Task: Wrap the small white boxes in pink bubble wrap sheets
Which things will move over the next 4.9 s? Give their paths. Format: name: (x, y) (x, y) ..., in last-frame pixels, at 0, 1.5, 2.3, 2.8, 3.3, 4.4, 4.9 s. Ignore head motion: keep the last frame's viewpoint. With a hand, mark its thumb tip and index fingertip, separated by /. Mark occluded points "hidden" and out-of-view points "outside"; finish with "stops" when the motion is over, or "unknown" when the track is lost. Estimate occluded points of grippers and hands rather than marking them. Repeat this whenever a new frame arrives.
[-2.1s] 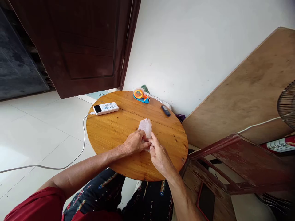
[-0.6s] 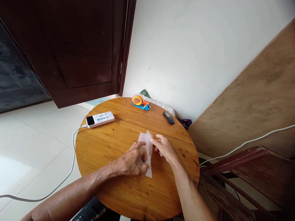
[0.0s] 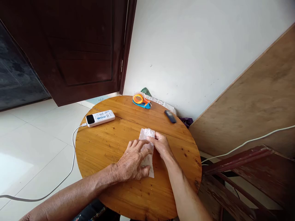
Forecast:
pink bubble wrap sheet: (147, 150) (146, 160) (146, 159) (145, 152) (145, 152) (144, 152) (146, 150)
left hand: (146, 168)/(151, 154) (142, 161)/(141, 148) (143, 157)/(141, 155) (147, 155)/(144, 137) (145, 150)/(143, 134) (141, 154)/(144, 147) (143, 154)/(144, 149)
right hand: (147, 136)/(149, 138) (150, 162)/(149, 162) (148, 158)/(147, 156) (147, 140)/(146, 142) (147, 143)/(144, 144) (148, 150)/(144, 149) (151, 151)/(149, 140)

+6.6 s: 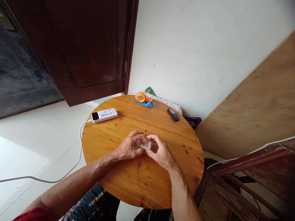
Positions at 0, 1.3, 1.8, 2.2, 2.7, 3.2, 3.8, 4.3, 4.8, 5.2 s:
pink bubble wrap sheet: (145, 145) (145, 144) (144, 146) (145, 146) (144, 146) (144, 146) (145, 145) (147, 143) (146, 144) (148, 150)
left hand: (142, 149)/(145, 143) (146, 150)/(146, 131) (146, 150)/(146, 131) (147, 150)/(146, 131) (146, 150)/(146, 131) (146, 150)/(146, 131) (147, 151)/(145, 130) (148, 151)/(144, 128) (143, 142)/(145, 132) (141, 136)/(145, 130)
right hand: (146, 149)/(147, 139) (147, 149)/(146, 141) (150, 146)/(147, 140) (153, 139)/(150, 140) (152, 145)/(147, 140) (149, 140)/(147, 142) (155, 134)/(153, 136) (155, 121)/(154, 124) (155, 119)/(155, 123) (144, 134)/(148, 136)

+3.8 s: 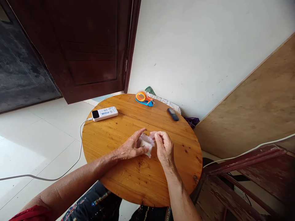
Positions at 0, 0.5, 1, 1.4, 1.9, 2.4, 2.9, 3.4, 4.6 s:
pink bubble wrap sheet: (146, 144) (147, 142) (146, 143) (148, 149) (148, 141) (148, 140) (148, 141) (148, 141) (145, 138)
left hand: (148, 150)/(146, 129) (148, 150)/(145, 127) (143, 141)/(145, 131) (142, 135)/(145, 129) (141, 135)/(139, 125) (144, 137)/(137, 132) (133, 128)/(132, 128) (139, 132)/(141, 131) (136, 144)/(138, 127)
right hand: (156, 134)/(153, 135) (156, 120)/(155, 123) (156, 118)/(156, 122) (144, 133)/(148, 135) (156, 128)/(156, 131) (154, 129)/(152, 132) (157, 129)/(157, 132) (156, 129)/(156, 132) (159, 140)/(151, 142)

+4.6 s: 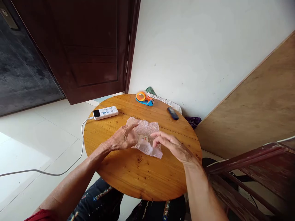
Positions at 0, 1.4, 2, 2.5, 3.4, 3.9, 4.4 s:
pink bubble wrap sheet: (144, 136) (140, 144) (140, 145) (140, 145) (140, 145) (140, 145) (140, 142)
small white box with red logo: (143, 139) (143, 139) (143, 139) (143, 139) (175, 144) (140, 143) (140, 142)
left hand: (135, 142)/(138, 125) (141, 167)/(143, 140) (134, 163)/(140, 149) (135, 166)/(140, 152) (135, 169)/(138, 151) (125, 165)/(129, 155) (127, 152)/(129, 155)
right hand: (157, 137)/(150, 139) (149, 149)/(147, 143) outside (191, 202)/(186, 196) (171, 146)/(176, 139) (142, 149)/(141, 137) (142, 148)/(142, 136)

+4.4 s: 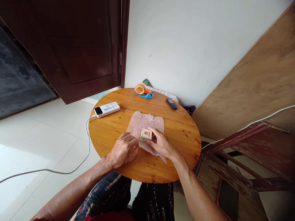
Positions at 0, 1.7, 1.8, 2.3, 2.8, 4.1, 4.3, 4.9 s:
pink bubble wrap sheet: (147, 134) (150, 130) (150, 130) (150, 129) (151, 131) (152, 130) (151, 129) (148, 128)
left hand: (136, 146)/(138, 148) (146, 133)/(145, 134) (146, 133)/(145, 134) (147, 133)/(145, 134) (146, 133)/(146, 136) (146, 134)/(147, 131) (144, 134)/(145, 128) (132, 131)/(130, 125)
right hand: (149, 140)/(147, 129) (177, 144)/(172, 141) (170, 125)/(166, 128) (152, 136)/(151, 133) (154, 138)/(155, 136) (153, 140)/(147, 137) (150, 141)/(146, 138) (146, 139)/(144, 135)

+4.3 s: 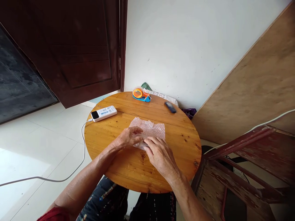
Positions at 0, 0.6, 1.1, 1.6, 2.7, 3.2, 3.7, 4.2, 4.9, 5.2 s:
left hand: (140, 138)/(142, 132) (128, 135)/(127, 129) (129, 137)/(130, 135) (142, 144)/(145, 142) (147, 142)/(145, 142) (146, 142)/(145, 142) (149, 141)/(145, 141) (145, 142)/(146, 128) (144, 144)/(148, 132) (144, 144)/(149, 137)
right hand: (146, 146)/(142, 142) (142, 144)/(139, 139) (142, 143)/(138, 138) (153, 144)/(151, 132) (156, 138)/(157, 131) (156, 142)/(159, 134) (150, 136)/(152, 130) (151, 143)/(147, 130) (153, 134)/(153, 135) (147, 130)/(149, 131)

